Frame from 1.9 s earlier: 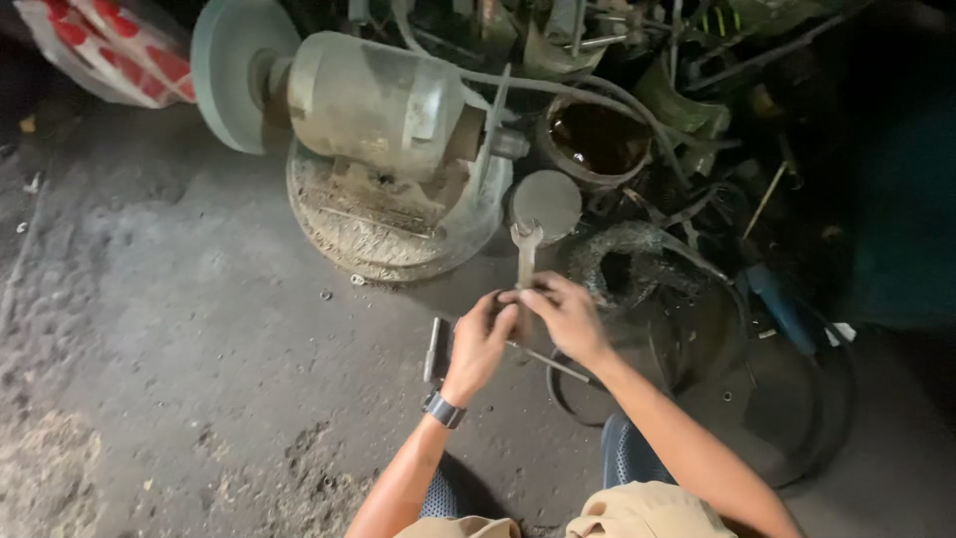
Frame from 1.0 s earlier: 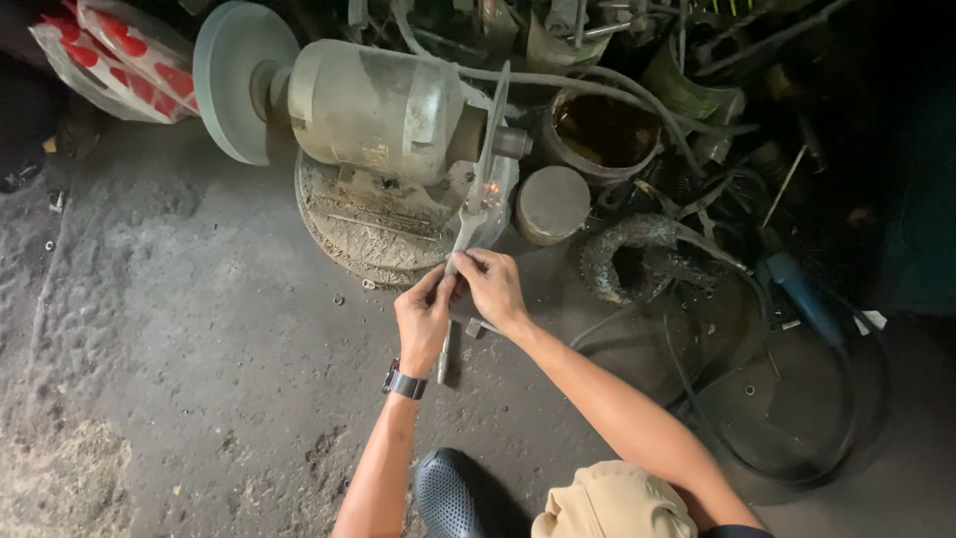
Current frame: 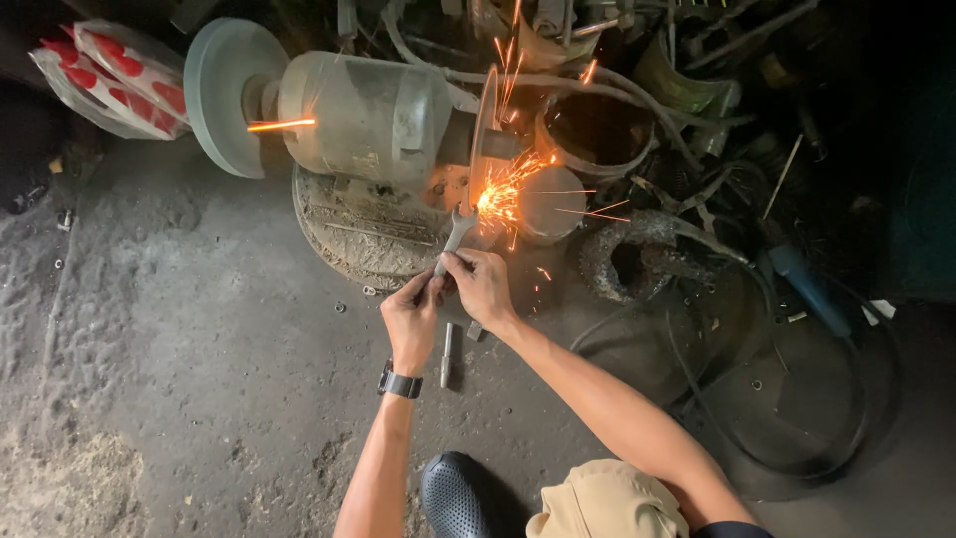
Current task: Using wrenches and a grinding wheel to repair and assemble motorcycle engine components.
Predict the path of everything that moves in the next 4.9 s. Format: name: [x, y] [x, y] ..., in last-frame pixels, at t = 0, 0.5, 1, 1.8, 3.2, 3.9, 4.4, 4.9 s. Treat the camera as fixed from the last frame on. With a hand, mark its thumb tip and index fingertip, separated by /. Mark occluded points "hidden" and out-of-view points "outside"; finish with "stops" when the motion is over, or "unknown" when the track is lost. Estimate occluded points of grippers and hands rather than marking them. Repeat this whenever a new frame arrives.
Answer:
steel combination wrench: [442, 266] [440, 263] [440, 309] [549, 317] [557, 360] [561, 363] [566, 378] [578, 359]
short thick steel rod: [447, 354] [447, 354] [447, 354] [445, 349] [416, 343] [462, 353] [463, 384] [425, 337]
left hand: [436, 280]/[433, 270] [433, 278]/[430, 268] [431, 329]/[426, 312] [454, 364]/[431, 362] [429, 348]/[442, 328] [467, 353]/[461, 328] [471, 363]/[465, 340] [428, 363]/[416, 349]
right hand: [444, 255]/[444, 269] [442, 254]/[442, 264] [447, 308]/[436, 308] [549, 314]/[540, 306] [545, 367]/[538, 346] [542, 374]/[533, 351] [545, 387]/[540, 369] [579, 354]/[567, 340]

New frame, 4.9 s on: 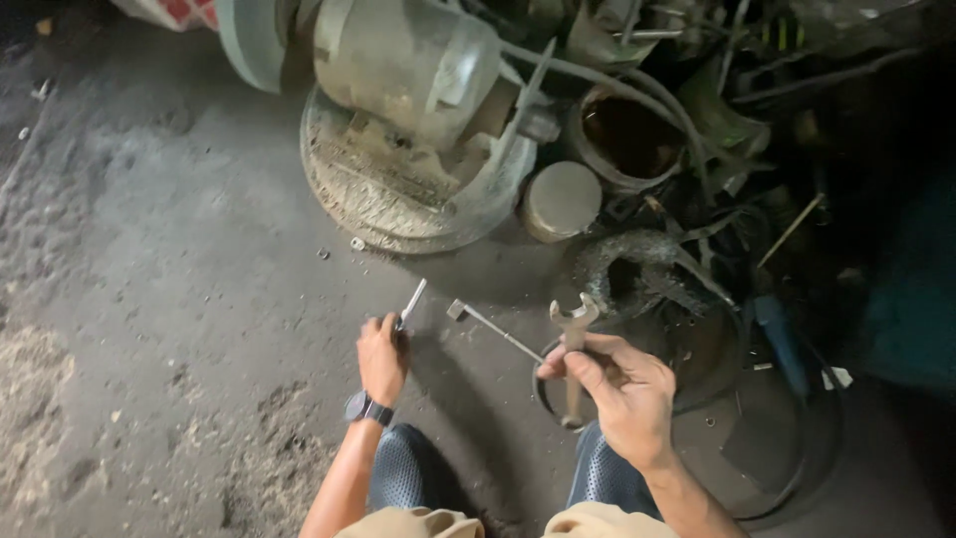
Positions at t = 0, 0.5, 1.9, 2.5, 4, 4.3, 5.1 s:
steel combination wrench: [574, 362] [571, 371] [449, 248] stops
left hand: [405, 333]/[397, 316] [544, 416]/[543, 390] [444, 252]/[457, 260] [444, 255]/[449, 263] stops
right hand: [576, 357]/[567, 340] [583, 353]/[569, 347] [464, 227]/[458, 232] stops

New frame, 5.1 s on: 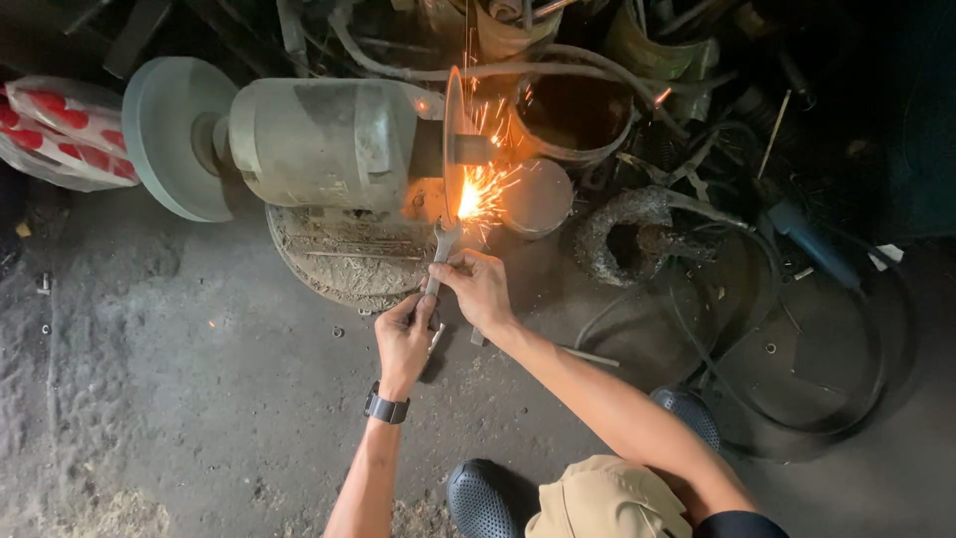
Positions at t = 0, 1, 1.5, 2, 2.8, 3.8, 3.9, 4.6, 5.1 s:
steel combination wrench: [433, 285] [601, 99] [702, 145] [604, 343] [604, 386] [610, 389] [614, 391] [622, 385] [639, 368]
short thick steel rod: [435, 341] [435, 341] [430, 344] [412, 386] [460, 428] [491, 443] [497, 458] [466, 454] [360, 351]
left hand: [430, 298]/[434, 301] [499, 340]/[495, 325] [430, 369]/[419, 357] [449, 386]/[447, 365] [471, 381]/[456, 368] [484, 395]/[484, 376] [484, 400]/[488, 383] [467, 390]/[465, 381] [402, 352]/[396, 332]
right hand: [435, 268]/[435, 269] [576, 114]/[575, 112] [702, 159]/[702, 142] [603, 351]/[591, 322] [604, 405]/[585, 370] [606, 405]/[585, 373] [610, 404]/[589, 372] [618, 398]/[602, 371] [649, 373]/[628, 349]

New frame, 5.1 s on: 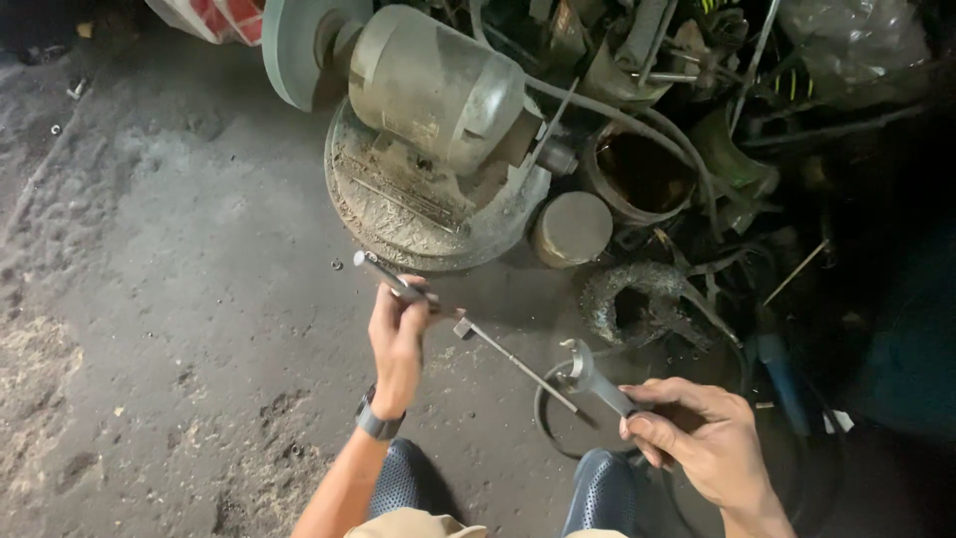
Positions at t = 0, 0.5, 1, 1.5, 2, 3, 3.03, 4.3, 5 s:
steel combination wrench: [630, 412] [636, 377] [713, 321] hidden hidden hidden hidden hidden hidden
short thick steel rod: [393, 281] [386, 172] [289, 278] hidden hidden hidden hidden hidden hidden
left hand: [418, 304]/[421, 283] [414, 161]/[414, 174] [329, 279]/[335, 294] unknown
right hand: [637, 420]/[627, 392] [646, 390]/[638, 368] [730, 349]/[722, 312] unknown

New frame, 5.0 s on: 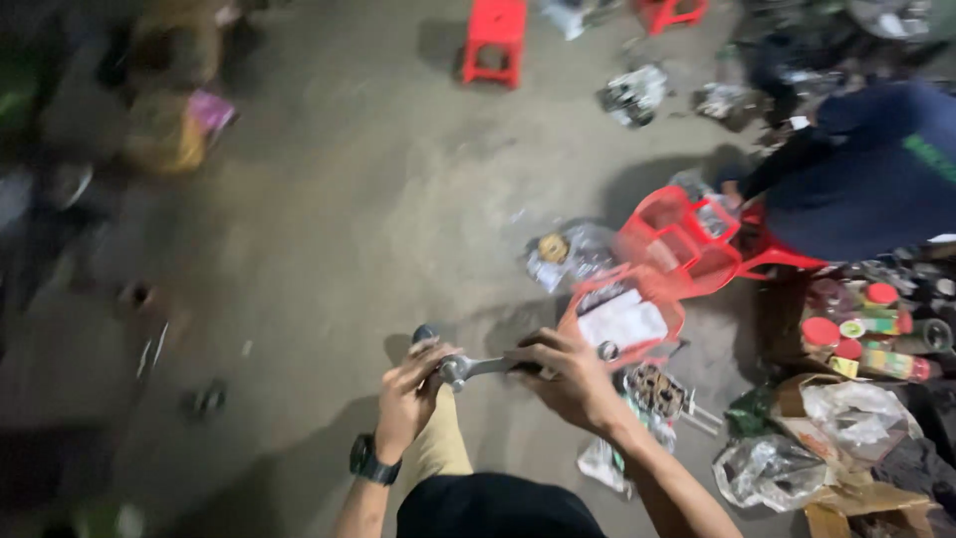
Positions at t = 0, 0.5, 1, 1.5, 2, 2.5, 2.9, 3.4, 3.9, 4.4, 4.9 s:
steel combination wrench: [526, 360] [581, 59] outside outside outside outside outside outside outside outside outside
short thick steel rod: [450, 371] [534, 50] outside outside outside outside outside hidden hidden hidden hidden
left hand: [440, 373]/[453, 353] [529, 59]/[542, 37] outside outside outside outside outside [753, 0]/outside outside outside outside
right hand: [517, 376]/[511, 353] [570, 65]/[579, 51] outside outside outside outside outside outside outside outside outside

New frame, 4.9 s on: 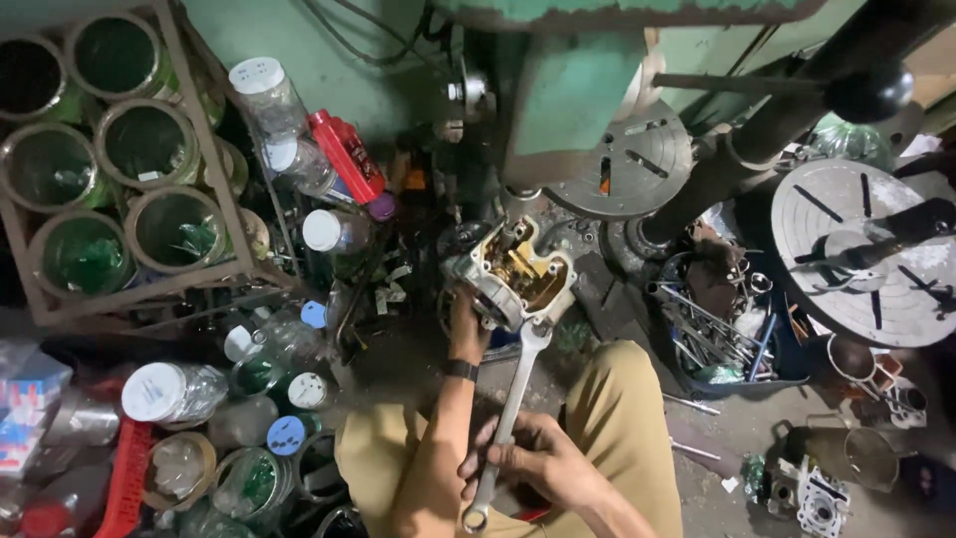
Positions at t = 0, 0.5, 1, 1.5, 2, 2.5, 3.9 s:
steel combination wrench: [506, 421] [371, 366] [397, 168] [438, 156] [420, 178] [396, 228] [500, 275]
motorcycle cylinder head with oily amber interior: [515, 275] [486, 272] [480, 262] [479, 259] [467, 255] [463, 256] [433, 264]
left hand: [460, 292]/[473, 281] [456, 311]/[429, 282] [453, 292]/[450, 284] [438, 291]/[442, 303] [410, 274]/[425, 296] [403, 269]/[418, 286] [428, 272]/[439, 299]
right hand: [492, 451]/[481, 439] [361, 406]/[338, 386] [390, 161]/[386, 140] [450, 132]/[424, 111] [446, 165]/[422, 142] [419, 210]/[392, 208] [495, 280]/[494, 271]

